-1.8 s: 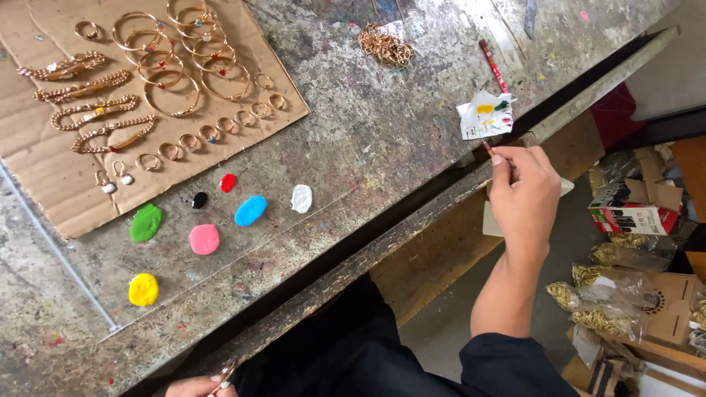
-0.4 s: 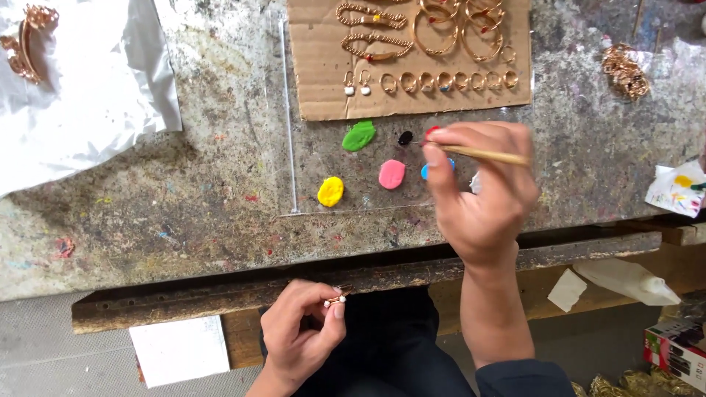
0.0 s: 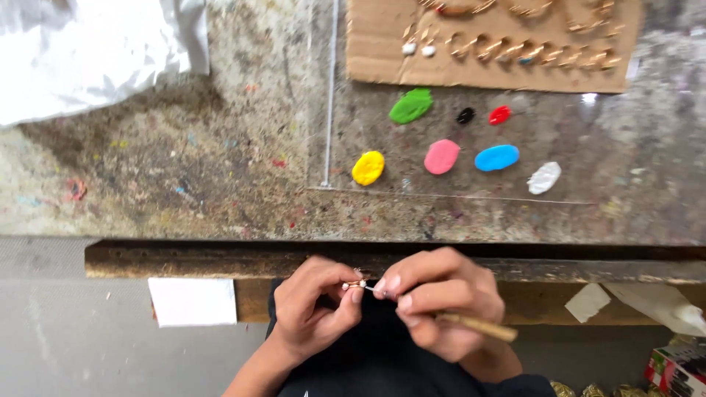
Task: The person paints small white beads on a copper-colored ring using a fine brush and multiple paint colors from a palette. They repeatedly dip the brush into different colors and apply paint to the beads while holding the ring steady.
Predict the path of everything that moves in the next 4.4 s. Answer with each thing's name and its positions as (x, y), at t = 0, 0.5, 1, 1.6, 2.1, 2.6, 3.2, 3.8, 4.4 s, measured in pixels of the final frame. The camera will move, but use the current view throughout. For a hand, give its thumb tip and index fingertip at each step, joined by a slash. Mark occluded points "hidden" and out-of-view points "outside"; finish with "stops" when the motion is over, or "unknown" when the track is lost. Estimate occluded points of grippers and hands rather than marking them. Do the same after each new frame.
fine wooden-handled paintbrush: (443, 315) (435, 306) (435, 302) (434, 301) stops
right hand: (412, 312)/(410, 302) (394, 288)/(399, 295) (392, 287)/(399, 292) (393, 289)/(399, 290) (394, 294)/(401, 290) (393, 298)/(400, 290) stops

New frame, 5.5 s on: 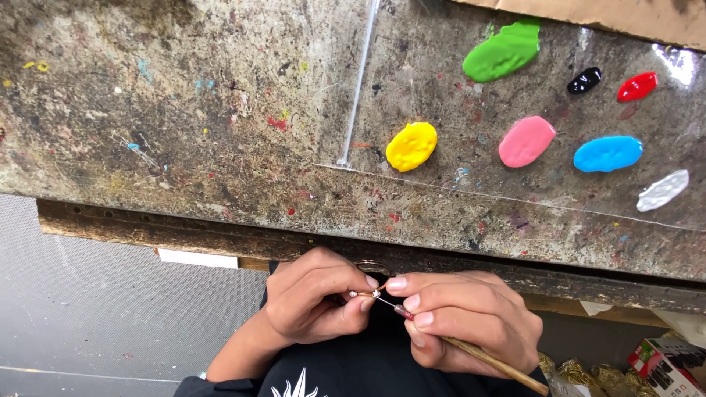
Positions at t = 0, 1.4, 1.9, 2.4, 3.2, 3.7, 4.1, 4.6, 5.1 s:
fine wooden-handled paintbrush: (462, 345) (548, 396) outside outside (596, 296) (607, 318) (488, 390) (485, 361) (480, 354)
copper-colored ring with white beads: (372, 288) (372, 285) (363, 273) (356, 263) (374, 283) (372, 281) (370, 273) (374, 270) (376, 268)
right hand: (411, 335)/(423, 320) (505, 378)/(495, 356) outside outside (503, 241)/(530, 229) (503, 244)/(537, 239) (419, 350)/(435, 354) (422, 325)/(434, 319) (419, 321)/(433, 315)

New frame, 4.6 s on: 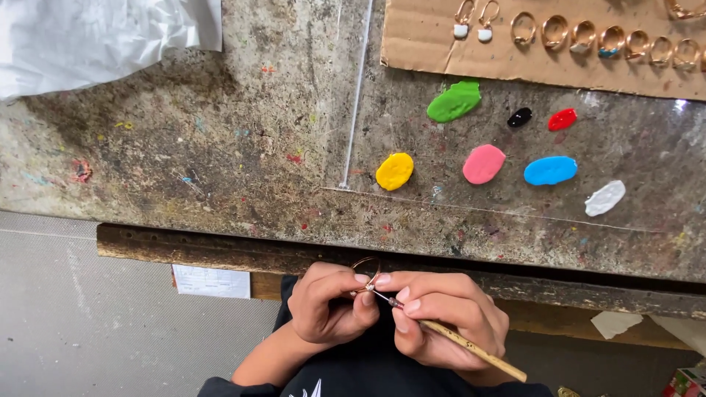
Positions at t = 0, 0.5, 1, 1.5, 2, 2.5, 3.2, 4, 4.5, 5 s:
fine wooden-handled paintbrush: (451, 335) (448, 331) (448, 330) (447, 329) (446, 330) (446, 330) (449, 331) (475, 361) outside outside
copper-colored ring with white beads: (366, 275) (368, 274) (369, 273) (368, 273) (368, 274) (369, 274) (369, 276) (368, 284) (360, 277) (352, 270)
right hand: (400, 309)/(411, 305) (399, 308)/(410, 303) (399, 308)/(410, 303) (396, 307)/(410, 303) (396, 308)/(411, 303) (397, 307)/(409, 305) (404, 314)/(417, 310) (423, 327)/(437, 332) outside outside

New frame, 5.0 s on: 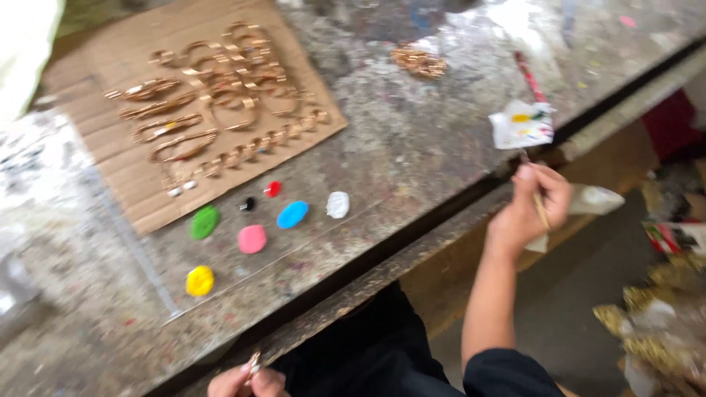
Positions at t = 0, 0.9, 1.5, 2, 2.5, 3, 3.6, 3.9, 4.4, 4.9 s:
fine wooden-handled paintbrush: (536, 198) (307, 194) (318, 199) (291, 349) (295, 337) (293, 336) (295, 336) (296, 337) (296, 339) (297, 342)
left hand: (257, 370)/(247, 367) (266, 368)/(255, 366) (260, 367)/(253, 364) (259, 371)/(249, 367) (270, 370)/(255, 369) stops
right hand: (528, 170)/(534, 177) (275, 195)/(281, 192) (284, 199)/(293, 192) (257, 363)/(264, 357) (263, 350)/(271, 346) (260, 347)/(270, 343) (262, 348)/(271, 344) (264, 349)/(272, 344) (265, 351)/(273, 346) (269, 359)/(277, 350)

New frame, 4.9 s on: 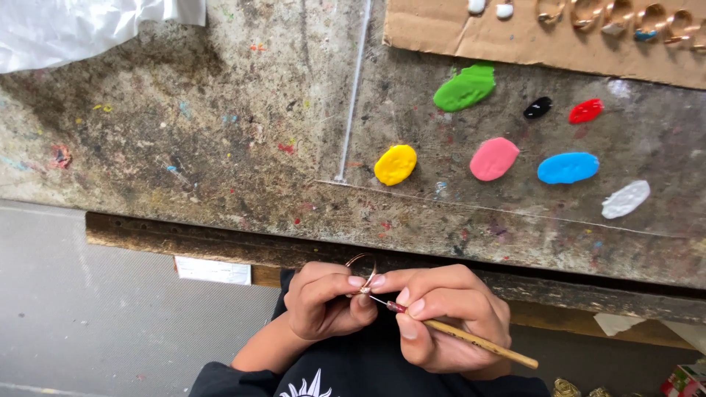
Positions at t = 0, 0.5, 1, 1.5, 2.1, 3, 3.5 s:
fine wooden-handled paintbrush: (455, 331) outside outside (489, 364) (455, 329) stops
right hand: (406, 316)/(417, 310) (669, 194)/(684, 204) (662, 143)/(676, 150) (425, 345)/(438, 344) (403, 303)/(413, 301) stops

